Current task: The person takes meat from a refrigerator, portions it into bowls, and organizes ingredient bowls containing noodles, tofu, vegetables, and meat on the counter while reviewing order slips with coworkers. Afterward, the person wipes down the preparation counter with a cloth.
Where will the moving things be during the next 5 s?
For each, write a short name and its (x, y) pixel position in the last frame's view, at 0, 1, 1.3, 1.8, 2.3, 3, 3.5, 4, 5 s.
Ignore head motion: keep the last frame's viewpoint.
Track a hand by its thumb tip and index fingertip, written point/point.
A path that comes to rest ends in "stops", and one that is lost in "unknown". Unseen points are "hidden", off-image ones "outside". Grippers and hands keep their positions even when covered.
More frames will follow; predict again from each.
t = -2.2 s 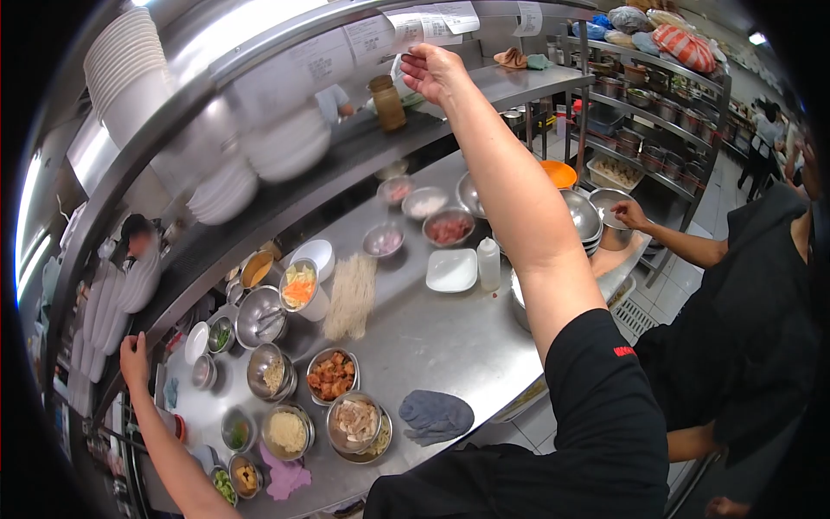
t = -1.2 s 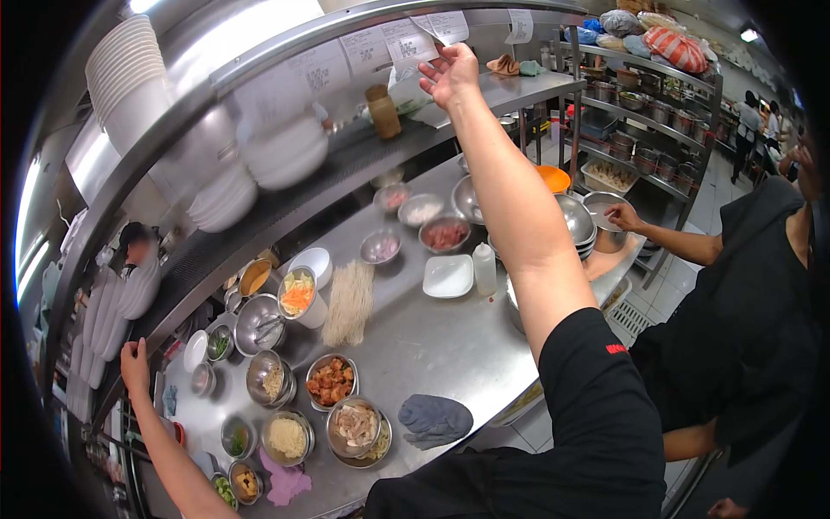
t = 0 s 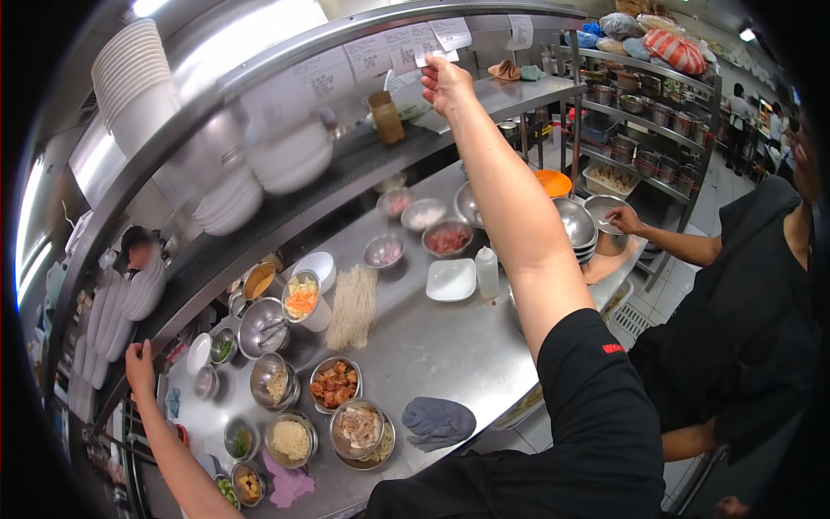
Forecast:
steel bowl of fried meat: (335, 383) (335, 383) (335, 383) (332, 385) (343, 381) (244, 333) (230, 388) (223, 383) (223, 383)
left hand: (144, 338)/(141, 345) (147, 337)/(140, 340) (149, 343)/(140, 344) (170, 411)/(168, 405) (281, 489)/(290, 487) (208, 439)/(206, 438) (237, 436)/(238, 433) (216, 423)/(216, 420) (261, 383)/(267, 387)
right hand: (426, 52)/(428, 60) (430, 59)/(429, 62) (370, 191)/(367, 188) (338, 367)/(345, 370) (340, 358)/(346, 361) (245, 311)/(252, 312) (232, 378)/(239, 379) (233, 355)/(238, 343) (424, 387)/(425, 383)

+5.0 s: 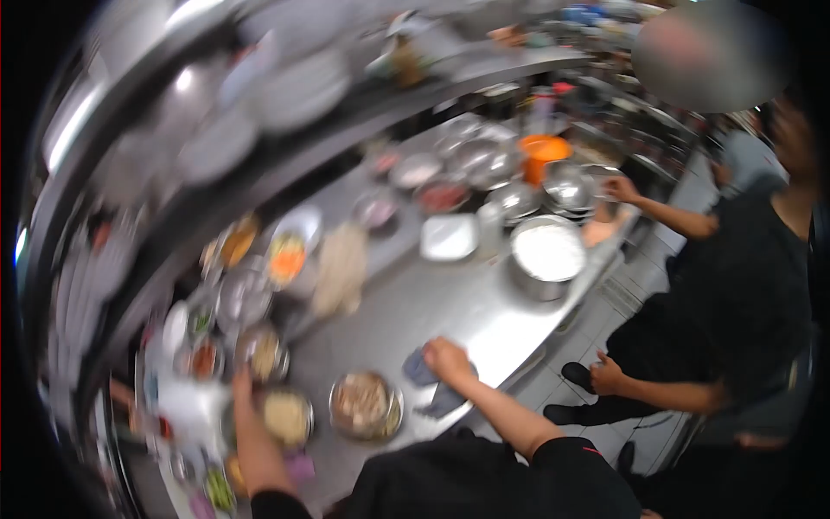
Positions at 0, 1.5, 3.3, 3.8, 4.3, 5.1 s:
steel bowl of brownish noodles: (263, 354) (237, 348) (189, 397) stops
white oval plate: hidden hidden hidden hidden (143, 432) (238, 357)
gray-blue cloth: (436, 379) (337, 408) stops
left hand: (247, 357)/(252, 360) (207, 454)/(211, 449) unknown
right hand: (430, 349)/(430, 346) (257, 346)/(261, 345) unknown

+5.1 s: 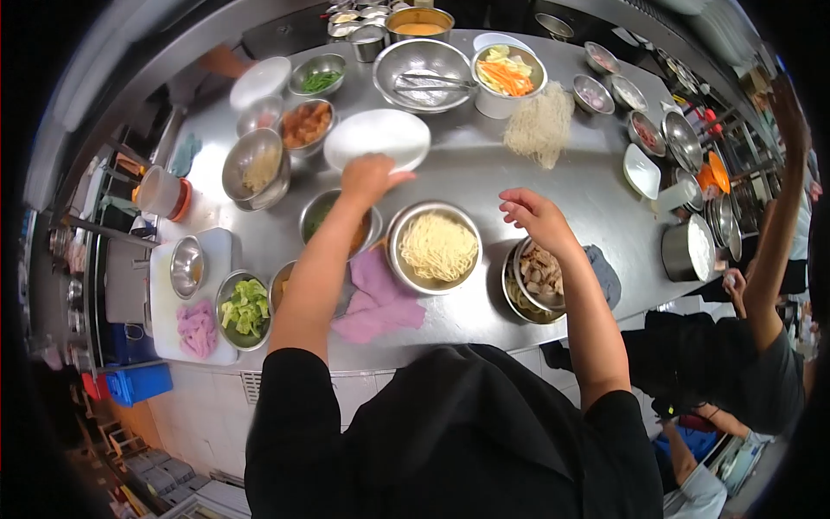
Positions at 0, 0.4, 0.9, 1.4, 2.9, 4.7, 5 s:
steel bowl of yellow noodles: (434, 247) (434, 247) (434, 247) (434, 248) (440, 247) hidden (425, 202)
left hand: (411, 172)/(385, 169) (408, 169)/(389, 168) (396, 275)/(400, 274) (401, 267)/(403, 271) (407, 267)/(409, 268) unknown
right hand: (512, 203)/(504, 194) (580, 211)/(573, 202) (626, 262)/(621, 253) (599, 269)/(595, 266) (580, 171)/(571, 177) unknown

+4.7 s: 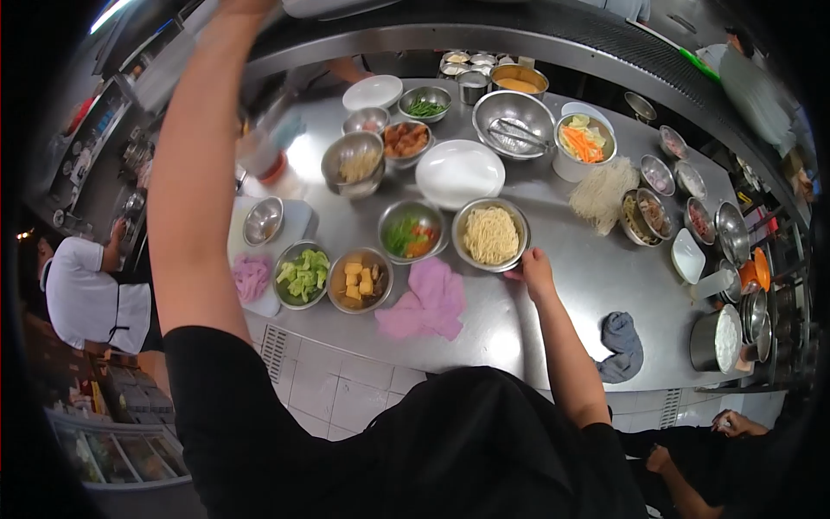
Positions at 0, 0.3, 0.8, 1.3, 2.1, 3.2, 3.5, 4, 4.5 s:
steel bowl of yellow noodles: hidden (490, 231) (490, 231) (509, 214) (487, 239) stops
large round white plate: hidden (207, 125) (481, 335) (504, 308) (487, 262) stops
steel bowl of broccoli: (303, 275) (303, 275) (303, 275) (303, 275) (303, 275) (558, 281) (608, 270) (616, 264) (620, 246)
steel bowl of tofu: (359, 280) (359, 280) (359, 280) (359, 280) (359, 280) (544, 298) (588, 301) (587, 293) (594, 278)
white square dish: hidden hidden hidden hidden hidden hidden hidden outside (603, 324)

